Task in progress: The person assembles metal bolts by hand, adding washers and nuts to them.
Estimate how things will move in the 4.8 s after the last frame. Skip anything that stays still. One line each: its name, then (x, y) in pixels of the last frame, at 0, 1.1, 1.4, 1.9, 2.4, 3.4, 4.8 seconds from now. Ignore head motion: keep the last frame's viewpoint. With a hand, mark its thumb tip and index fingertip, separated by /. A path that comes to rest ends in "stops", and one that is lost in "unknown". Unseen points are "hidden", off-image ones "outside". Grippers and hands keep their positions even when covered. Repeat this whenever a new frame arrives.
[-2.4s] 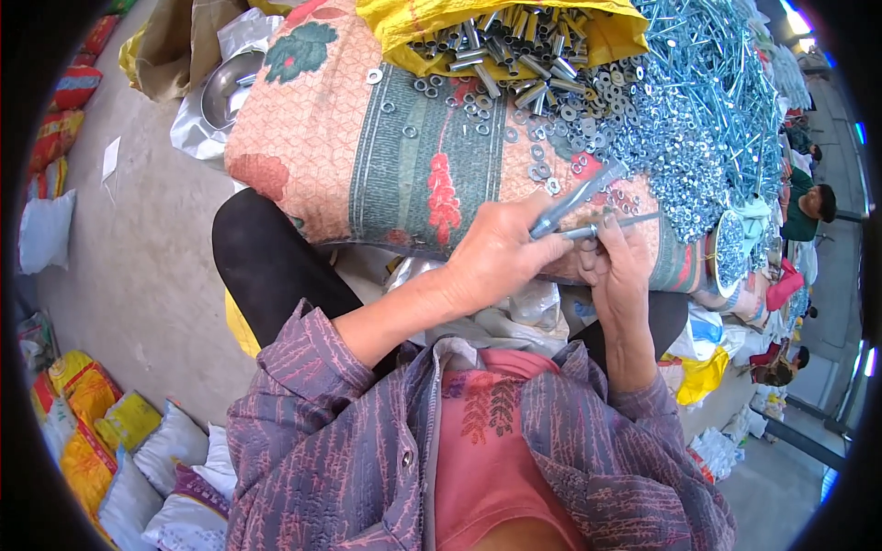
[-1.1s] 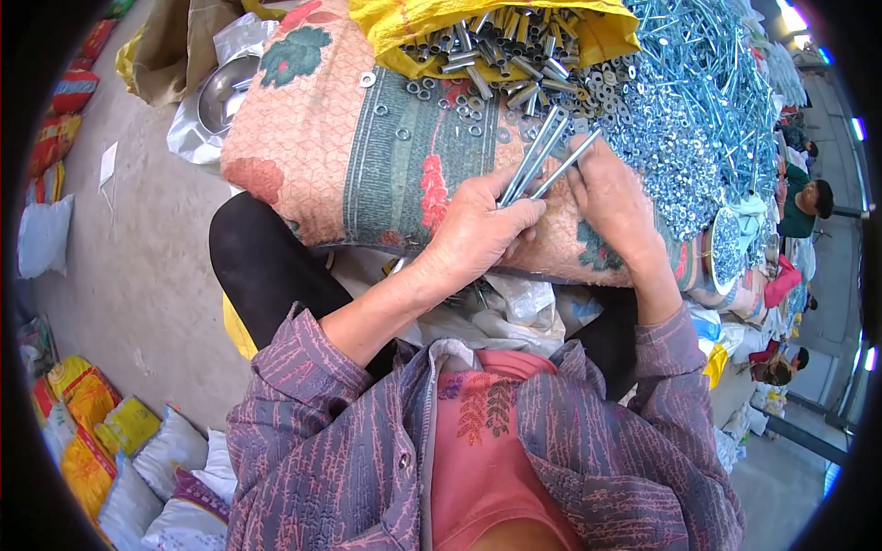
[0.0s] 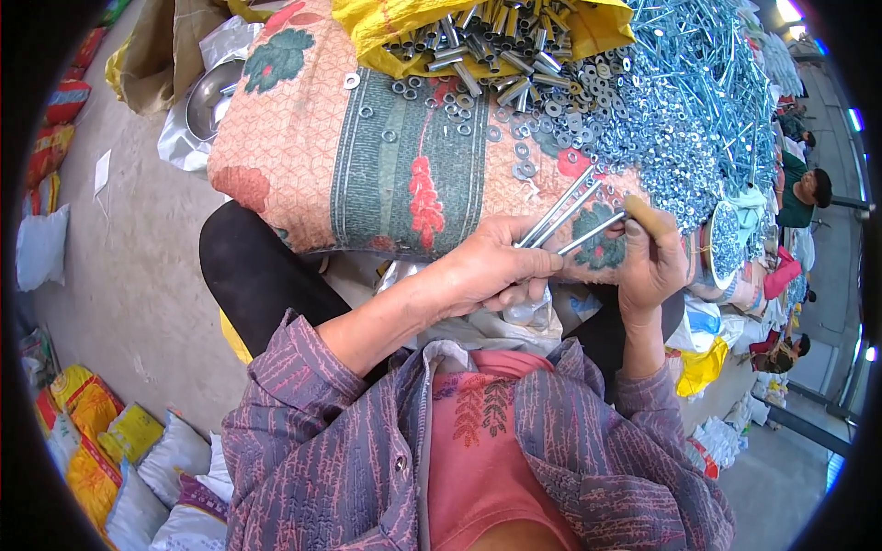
bunch of long metal bolts: (554, 214) (549, 203) (550, 205) (541, 185) (536, 178) (523, 169) (491, 123)
metal bolt with sleeve: (586, 237) (581, 224) (582, 231) (615, 213) (596, 221) (593, 206) hidden
small hex nut: hidden (623, 201) (619, 210) (610, 215) (593, 221) (579, 209) hidden
left hand: (557, 262)/(566, 253) (553, 249)/(550, 247) (557, 254)/(554, 252) (553, 235)/(551, 237) (546, 232)/(542, 230) (541, 227)/(535, 228) (503, 169)/(513, 170)
right hand: (634, 222)/(637, 201) (633, 193)/(627, 179) (626, 207)/(624, 191) (615, 215)/(614, 193) (626, 211)/(605, 190) (628, 213)/(599, 195) (581, 188)/(580, 168)

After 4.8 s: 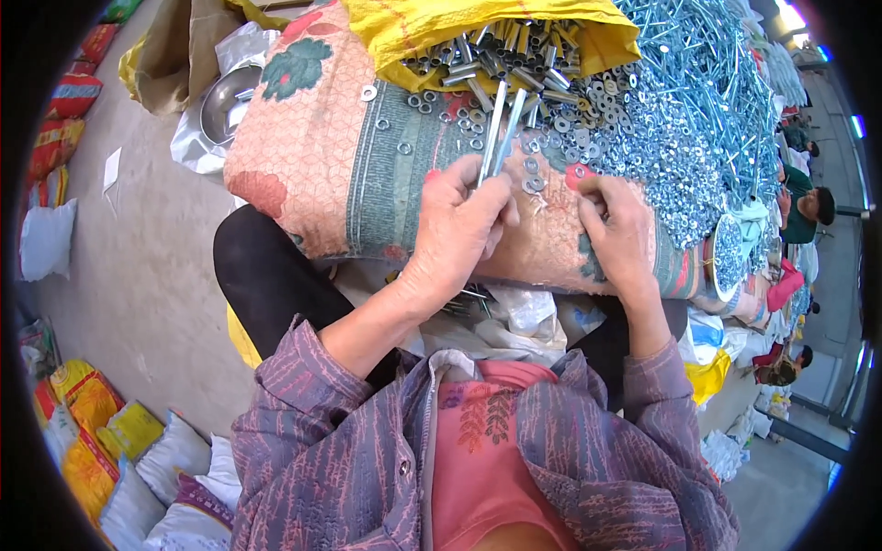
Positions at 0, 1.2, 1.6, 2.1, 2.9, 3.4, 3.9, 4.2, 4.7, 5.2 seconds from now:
bunch of long metal bolts: (498, 138) (543, 197) (554, 222) (569, 228) (557, 203) (554, 209) (555, 208) (552, 208) (556, 208) (564, 201)
metal bolt with sleeve: hidden (561, 206) (570, 232) (586, 253) (585, 227) (579, 230) (579, 230) (577, 229) (577, 233) (622, 233)
small hex nut: hidden hidden hidden hidden hidden hidden hidden (642, 192) (609, 212) (635, 232)
small metal washer: hidden (596, 195) (608, 215) (620, 240) (560, 242) (554, 243) (554, 243) (553, 243) (555, 244) (600, 237)
left hand: (509, 183)/(518, 184) (533, 233)/(530, 239) (539, 253)/(531, 254) (554, 268)/(551, 274) (550, 254)/(549, 252) (549, 256)/(545, 255) (550, 255)/(545, 256) (549, 254)/(544, 255) (551, 254)/(546, 254) (562, 243)/(561, 246)
right hand: (584, 201)/(584, 182) (605, 196)/(605, 189) (614, 204)/(607, 207) (636, 219)/(605, 231) (632, 185)/(640, 180) (645, 189)/(645, 188) (637, 189)/(645, 191) (647, 188)/(645, 191) (619, 215)/(623, 207) (632, 230)/(628, 218)

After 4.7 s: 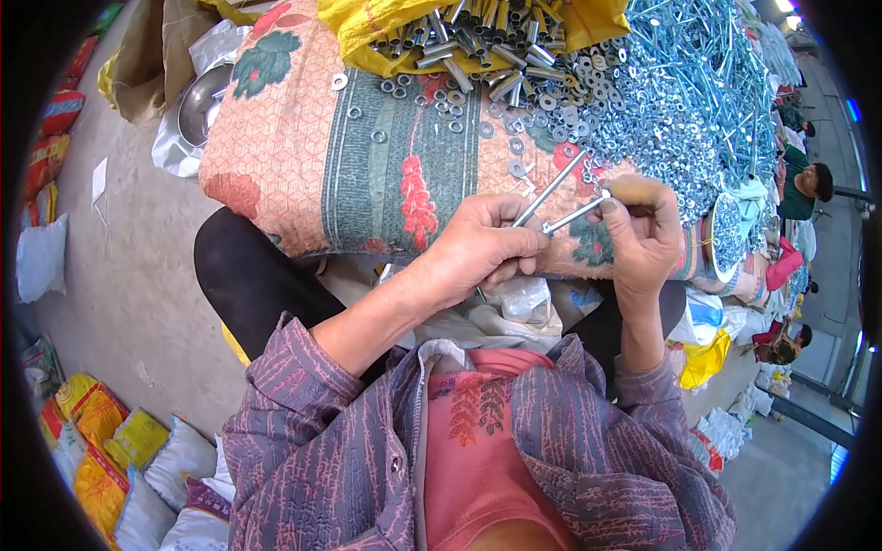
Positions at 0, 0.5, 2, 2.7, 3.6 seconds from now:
metal bolt with sleeve: (572, 216) (619, 216) (600, 217) (602, 212) (605, 232)
small hex nut: (605, 194) (632, 215) (584, 218) (583, 213) (585, 228)
small metal washer: (549, 229) (595, 220) (574, 220) (575, 215) (577, 229)
left hand: (544, 239)/(539, 239) (556, 228)/(555, 230) (542, 228)/(535, 234) (544, 219)/(539, 228) (546, 220)/(539, 229)
right hand: (615, 197)/(620, 188) (630, 213)/(625, 200) (636, 210)/(603, 186) (635, 216)/(603, 199) (588, 231)/(579, 212)

